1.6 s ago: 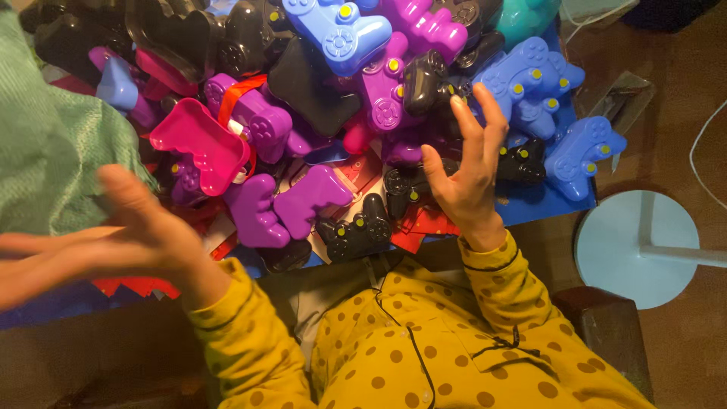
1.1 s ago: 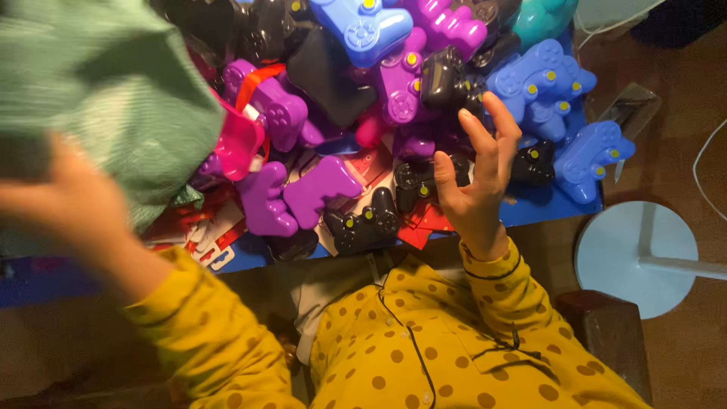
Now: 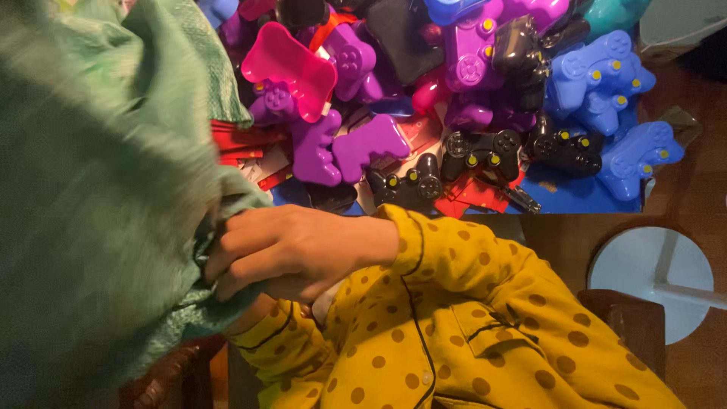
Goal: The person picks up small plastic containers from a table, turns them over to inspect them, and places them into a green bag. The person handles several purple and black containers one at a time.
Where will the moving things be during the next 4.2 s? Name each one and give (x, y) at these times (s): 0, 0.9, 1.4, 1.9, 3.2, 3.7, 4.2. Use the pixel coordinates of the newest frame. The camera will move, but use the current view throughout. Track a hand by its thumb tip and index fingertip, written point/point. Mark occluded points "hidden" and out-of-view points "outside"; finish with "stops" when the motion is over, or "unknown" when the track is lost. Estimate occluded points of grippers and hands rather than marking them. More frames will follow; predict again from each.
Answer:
green woven bag: (108, 193) (185, 254) (222, 254) (297, 204) (282, 316) (310, 296) (323, 261)
left hand: (184, 235)/(181, 222) (342, 301)/(334, 279) (353, 257)/(346, 227) (452, 203)/(397, 146) (196, 238)/(206, 215) (357, 263)/(374, 222) (287, 180)/(306, 152)
right hand: (257, 290)/(226, 297) (310, 266)/(260, 235) (351, 219)/(343, 210) (485, 159)/(460, 141) (359, 311)/(361, 318) (405, 222)/(398, 191) (377, 359)/(331, 310)

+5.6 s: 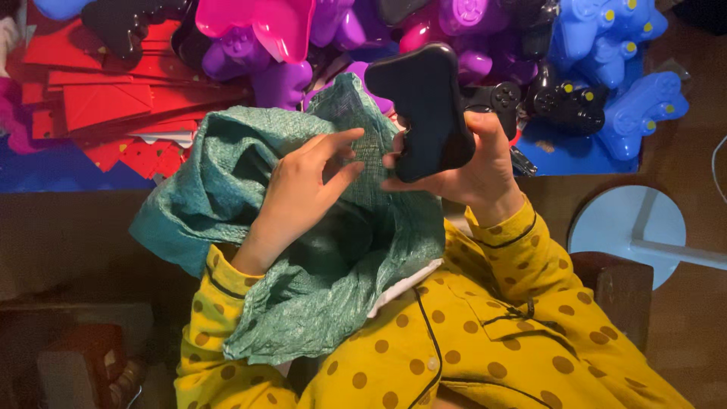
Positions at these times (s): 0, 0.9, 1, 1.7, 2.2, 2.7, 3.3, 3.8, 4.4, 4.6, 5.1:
green woven bag: (307, 233) (303, 215) stops
black controller-shaped container: (423, 111) (359, 249) (359, 249) (359, 249) (359, 249) (359, 249) (359, 249) hidden hidden hidden hidden
black controller-shaped container: (494, 105) (475, 112) (479, 121) (398, 128) (386, 136) (348, 218) (348, 218) (348, 218) (348, 218) (348, 218) hidden
black controller-shaped container: (403, 7) (403, 7) (403, 7) (403, 7) (403, 7) (403, 7) (403, 7) outside (513, 134) (518, 155) (555, 176)
left hand: (359, 169)/(359, 127) (404, 130)/(413, 110) (399, 125)/(408, 108) (382, 149)/(384, 101) (364, 142)/(363, 89) (360, 108)/(365, 80) (368, 51)/(381, 16) (345, 57)/(328, 37) (428, 152)/(438, 87) (429, 181)/(457, 123) (441, 192)/(467, 147)
right hand: (475, 112)/(399, 115) (474, 132)/(482, 84) (482, 141)/(490, 91) (411, 152)/(437, 98) (407, 170)/(408, 126) (464, 98)/(474, 69) (391, 71)/(403, 1) (354, 92)/(383, 4) (537, 167)/(485, 136) (525, 183)/(471, 161) (536, 210)/(514, 158)

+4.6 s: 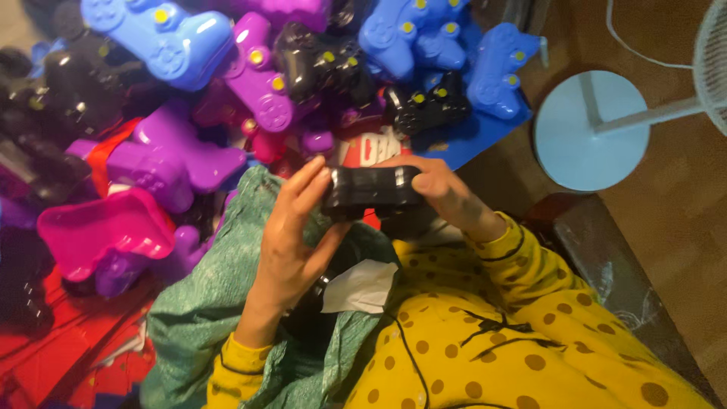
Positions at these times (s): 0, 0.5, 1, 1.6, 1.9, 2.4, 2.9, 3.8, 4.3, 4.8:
black controller-shaped container: (373, 191) (417, 189) (449, 171) (455, 168) (454, 162) (443, 163) (439, 169) (436, 167) (433, 161) (443, 157)
left hand: (342, 226)/(323, 176) (364, 223)/(353, 180) (387, 199)/(385, 147) (389, 195)/(389, 153) (392, 199)/(386, 146) (393, 199)/(379, 143) (376, 181)/(383, 151) (401, 197)/(392, 147) (418, 220)/(396, 143) (352, 162)/(332, 132)
right hand: (420, 181)/(375, 177) (438, 205)/(403, 158) (463, 195)/(439, 146) (469, 192)/(440, 143) (456, 183)/(451, 124) (496, 156)/(452, 112) (506, 156)/(444, 116) (439, 177)/(448, 123) (430, 171)/(442, 122) (443, 162)/(449, 118)

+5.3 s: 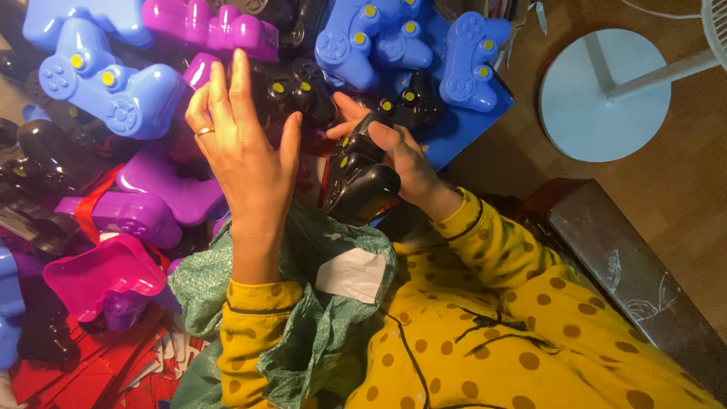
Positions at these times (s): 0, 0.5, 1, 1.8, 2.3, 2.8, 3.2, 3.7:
green woven bag: (290, 307) (290, 307) (290, 307) (290, 307) (290, 307) (290, 307) (261, 302) (232, 361)
black controller-shaped container: (361, 170) (433, 179) (447, 172) (437, 194) (428, 202) (394, 202) (351, 240) (269, 331)
black controller-shaped container: (290, 93) (328, 122) (350, 136) (352, 144) (373, 137) (319, 153) (280, 201) (188, 282)
left hand: (296, 117)/(239, 61) (328, 164)/(262, 99) (347, 165)/(311, 118) (306, 140)/(302, 109) (322, 125)/(323, 97) (244, 254)/(189, 225) (231, 284)/(144, 255) (137, 382)/(68, 317)
right hand: (378, 125)/(335, 132) (469, 125)/(401, 127) (475, 132)/(434, 116) (429, 164)/(412, 90) (408, 174)/(422, 69) (355, 147)/(334, 99) (299, 198)/(271, 138) (220, 307)/(173, 257)

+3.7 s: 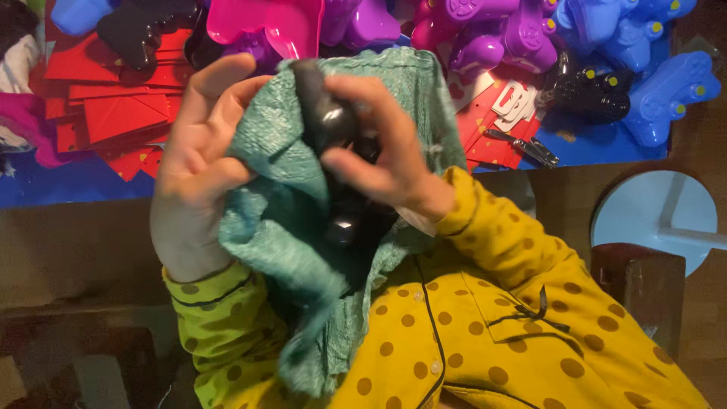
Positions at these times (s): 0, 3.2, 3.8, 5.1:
green woven bag: (324, 216) (309, 211) stops
black controller-shaped container: hidden (322, 75) (315, 91) hidden
black controller-shaped container: hidden outside (439, 3) (374, 130)
left hand: (250, 167)/(242, 57) (287, 83)/(322, 46) (289, 104)/(294, 43) (354, 123)/(358, 86)
right hand: (328, 165)/(337, 87) outside (495, 61)/(459, 27) (436, 122)/(397, 116)

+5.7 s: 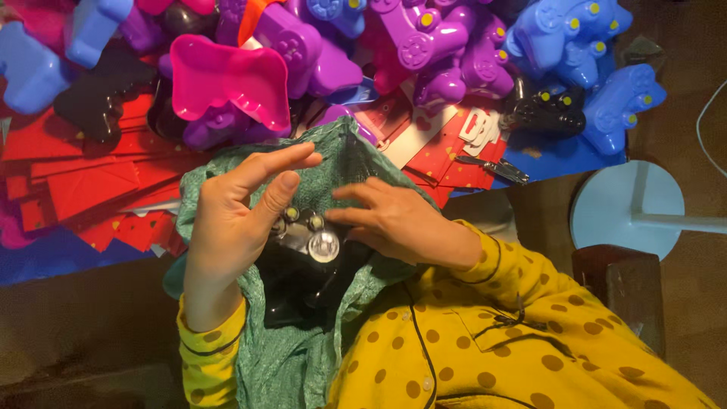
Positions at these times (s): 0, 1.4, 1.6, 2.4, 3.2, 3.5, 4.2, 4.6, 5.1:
black controller-shaped container: (545, 110) (391, 158) (388, 151) (304, 241) (332, 226) stops
black controller-shaped container: hidden hidden hidden hidden hidden hidden (241, 33) (208, 37) (173, 56)
pink container half shell: (231, 80) (231, 80) (231, 80) (231, 80) (174, 39) (175, 37) (91, 54) (46, 60) (46, 60)
purple controller-shaped container: (222, 125) (222, 125) (222, 125) (222, 125) (222, 125) (173, 87) (150, 103) hidden hidden
left hand: (296, 176)/(305, 145) (354, 192)/(347, 149) (362, 193)/(335, 119) (294, 175)/(283, 189) (222, 62)/(201, 2) (274, 91)/(279, 82) (248, 67)/(221, 13) (220, 55)/(162, 7) (196, 64)/(152, 38)
right hand: (356, 243)/(330, 221) (431, 156)/(385, 141) (402, 186)/(396, 130) (339, 283)/(297, 273) (323, 27)/outside (320, 29)/outside (305, 94)/(285, 80) (289, 76)/(286, 58) (316, 70)/(285, 49)

